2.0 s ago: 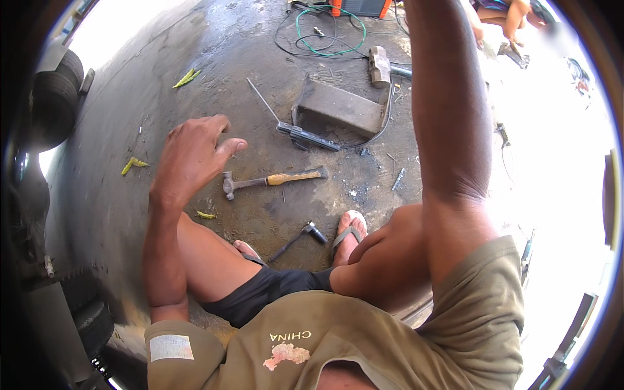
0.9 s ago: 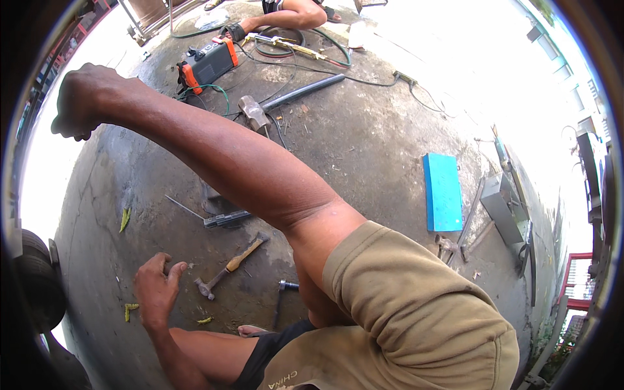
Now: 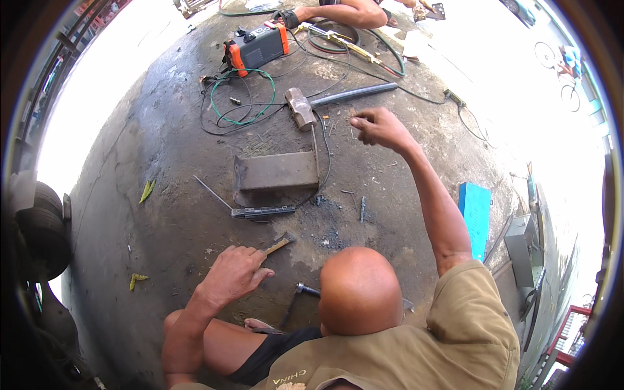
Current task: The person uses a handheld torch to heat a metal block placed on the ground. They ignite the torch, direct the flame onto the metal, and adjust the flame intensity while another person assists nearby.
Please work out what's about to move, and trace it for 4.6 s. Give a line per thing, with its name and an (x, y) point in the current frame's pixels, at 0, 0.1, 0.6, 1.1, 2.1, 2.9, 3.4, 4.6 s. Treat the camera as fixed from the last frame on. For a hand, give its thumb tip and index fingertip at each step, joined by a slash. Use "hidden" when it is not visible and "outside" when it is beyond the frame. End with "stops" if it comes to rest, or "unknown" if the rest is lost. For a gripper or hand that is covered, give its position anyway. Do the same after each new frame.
welding electrode holder with rod: (263, 211) (263, 211) (263, 211) (258, 218) (420, 189) (413, 193) stops
left hand: (272, 274)/(259, 263) (279, 274)/(266, 263) (248, 255)/(235, 241) (217, 261)/(206, 252) (251, 268)/(241, 254) (297, 143)/(288, 141) (302, 147)/(288, 146) (305, 150)/(290, 147)
right hand: (353, 120)/(354, 125) (374, 157)/(374, 162) (320, 228)/(319, 221) (280, 221)/(274, 211) (411, 186)/(406, 193) (369, 88)/(378, 84) (371, 81)/(386, 65) (369, 79)/(375, 76)

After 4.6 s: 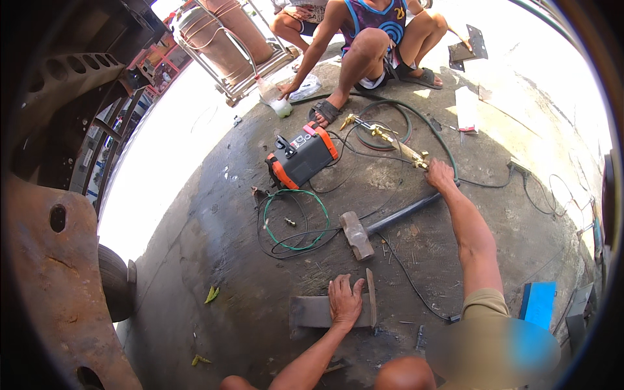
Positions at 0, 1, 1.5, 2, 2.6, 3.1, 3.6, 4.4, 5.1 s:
brass cutting torch: (392, 141) (432, 224) (354, 333) outside outside (290, 389) outside outside outside
left hand: (361, 280)/(348, 275) (340, 266)/(338, 263) (346, 286)/(373, 282) outside outside (311, 370)/(310, 374) (253, 383)/(253, 387) (261, 381)/(263, 384) (251, 388)/outside
right hand: (427, 172)/(432, 166) (454, 258)/(460, 261) (421, 369)/(436, 360) outside outside (368, 321)/(386, 295) (382, 296)/(385, 273) (301, 198)/(316, 180) (288, 218)/(299, 209)

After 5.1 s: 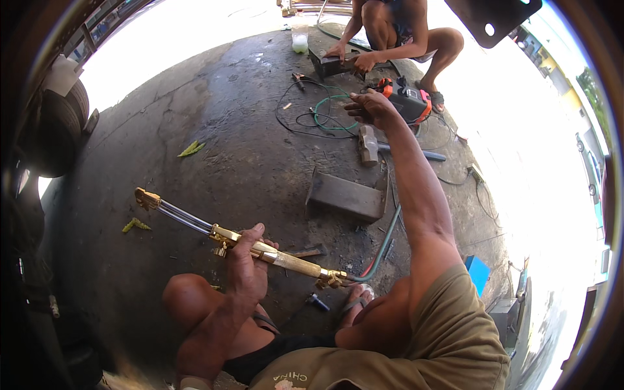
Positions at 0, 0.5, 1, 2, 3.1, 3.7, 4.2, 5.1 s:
brass cutting torch: (241, 242) (241, 243) (230, 248) (226, 249) (223, 247) (231, 247) (232, 245) (242, 244)
black steel bracket with drilled end plates: (334, 64) (334, 64) (334, 64) (238, 156) (245, 158) (250, 163) (249, 164) (241, 170)
left hand: (257, 226)/(254, 236) (257, 226)/(254, 235) (249, 230)/(246, 239) (248, 236)/(243, 242) (239, 234)/(237, 241) (242, 233)/(243, 241) (245, 233)/(246, 240) (257, 233)/(254, 240)
right hand: (350, 94)/(353, 96) (352, 97)/(356, 99) (338, 98)/(338, 102) (249, 154)/(255, 141) (276, 166)/(282, 159) (267, 156)/(271, 154) (268, 172)/(275, 173) (253, 187)/(260, 177)

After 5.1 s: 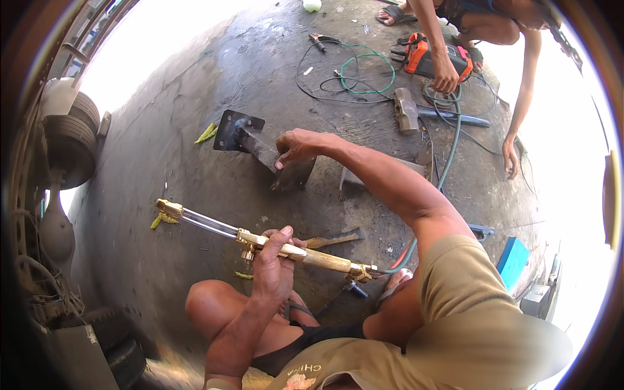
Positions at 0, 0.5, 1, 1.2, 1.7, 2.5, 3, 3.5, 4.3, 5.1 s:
brass cutting torch: (267, 244) (261, 248) (252, 268) (254, 264) (269, 251) (328, 217) (386, 158) (405, 149) (412, 141) (426, 150)
black steel bracket with drilled end plates: (263, 150) (245, 174) (241, 181) (241, 169) (251, 163) stops
left hand: (283, 229)/(281, 237) (283, 234)/(279, 238) (276, 254)/(274, 257) (277, 251)/(276, 254) (292, 237)/(288, 240) (367, 228)/(363, 226) (397, 259)/(396, 253) (398, 273)/(408, 261) (384, 252)/(399, 240) (385, 222)/(372, 210)
right hand: (278, 169)/(285, 155) (281, 193)/(264, 175) (281, 194)/(283, 189) (276, 166)/(276, 161) (303, 142)/(308, 125) (383, 232)/(364, 259) (429, 176)/(389, 215) (438, 169)/(395, 198) (438, 160)/(391, 184) (445, 172)/(402, 191)

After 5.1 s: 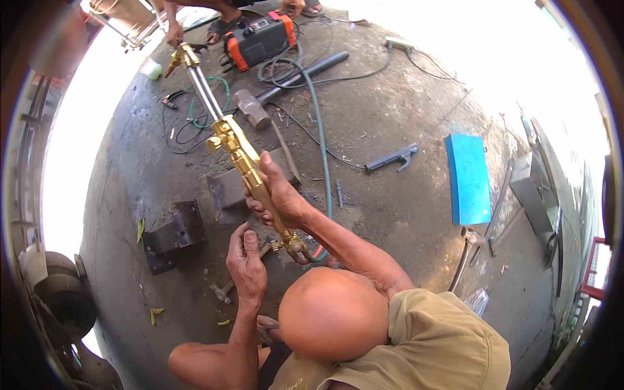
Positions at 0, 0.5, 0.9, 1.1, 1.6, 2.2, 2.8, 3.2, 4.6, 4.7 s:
brass cutting torch: (237, 148) (234, 150) (243, 147) (252, 142) (260, 128) (307, 97) (332, 85) (316, 93) (225, 198) (226, 198)
pink-red lighter: hidden hidden (186, 130) (186, 130) (186, 130) (186, 130) (186, 130) (186, 130) (115, 214) (116, 213)
left hand: (249, 232)/(246, 224) (232, 141)/(221, 147) (241, 202)/(240, 193) (287, 239)/(291, 233) (310, 253)/(301, 237) (334, 238)/(322, 233) (338, 242)/(326, 226) (252, 137)/(231, 120) (142, 172)/(156, 188) (145, 171)/(157, 188)
right hand: (268, 151)/(248, 195) (276, 155)/(257, 199) (281, 150)/(257, 197) (288, 146)/(263, 192) (304, 139)/(272, 190) (352, 118)/(309, 166) (376, 116)/(321, 162) (373, 118)/(318, 168) (261, 191)/(257, 237) (261, 192)/(257, 238)

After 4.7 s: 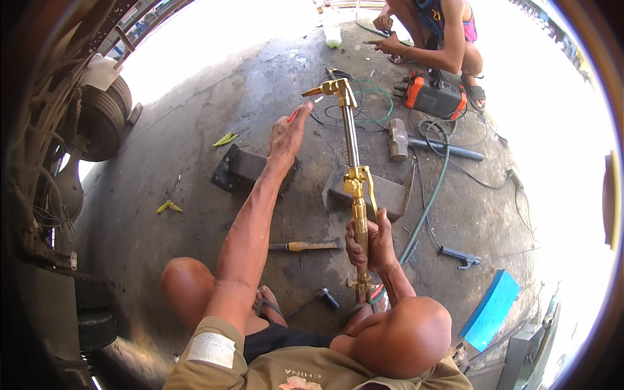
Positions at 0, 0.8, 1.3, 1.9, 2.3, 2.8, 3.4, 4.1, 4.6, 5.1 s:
brass cutting torch: (357, 187) (351, 189) (351, 183) (300, 201) (300, 217) (300, 227) (303, 228) (327, 223) (332, 221) (328, 218)
pink-red lighter: (293, 115) (286, 121) (322, 210) (308, 287) (285, 238) (292, 223) (289, 222) (299, 208) (305, 208) (319, 207)
left hand: (309, 108)/(298, 128) (302, 109)/(288, 131) (337, 211)/(332, 224) (317, 285)/(321, 283) (287, 231)/(279, 232) (287, 214)/(281, 228) (291, 216)/(286, 231) (322, 206)/(319, 227) (321, 201)/(321, 223) (328, 202)/(309, 210)
right hand: (386, 206)/(352, 234) (381, 207)/(347, 234) (380, 200)/(347, 226) (329, 207)/(306, 239) (323, 221)/(306, 253) (321, 230)/(310, 258) (323, 230)/(310, 259) (352, 227)/(334, 256) (354, 225)/(339, 254) (353, 213)/(334, 247)

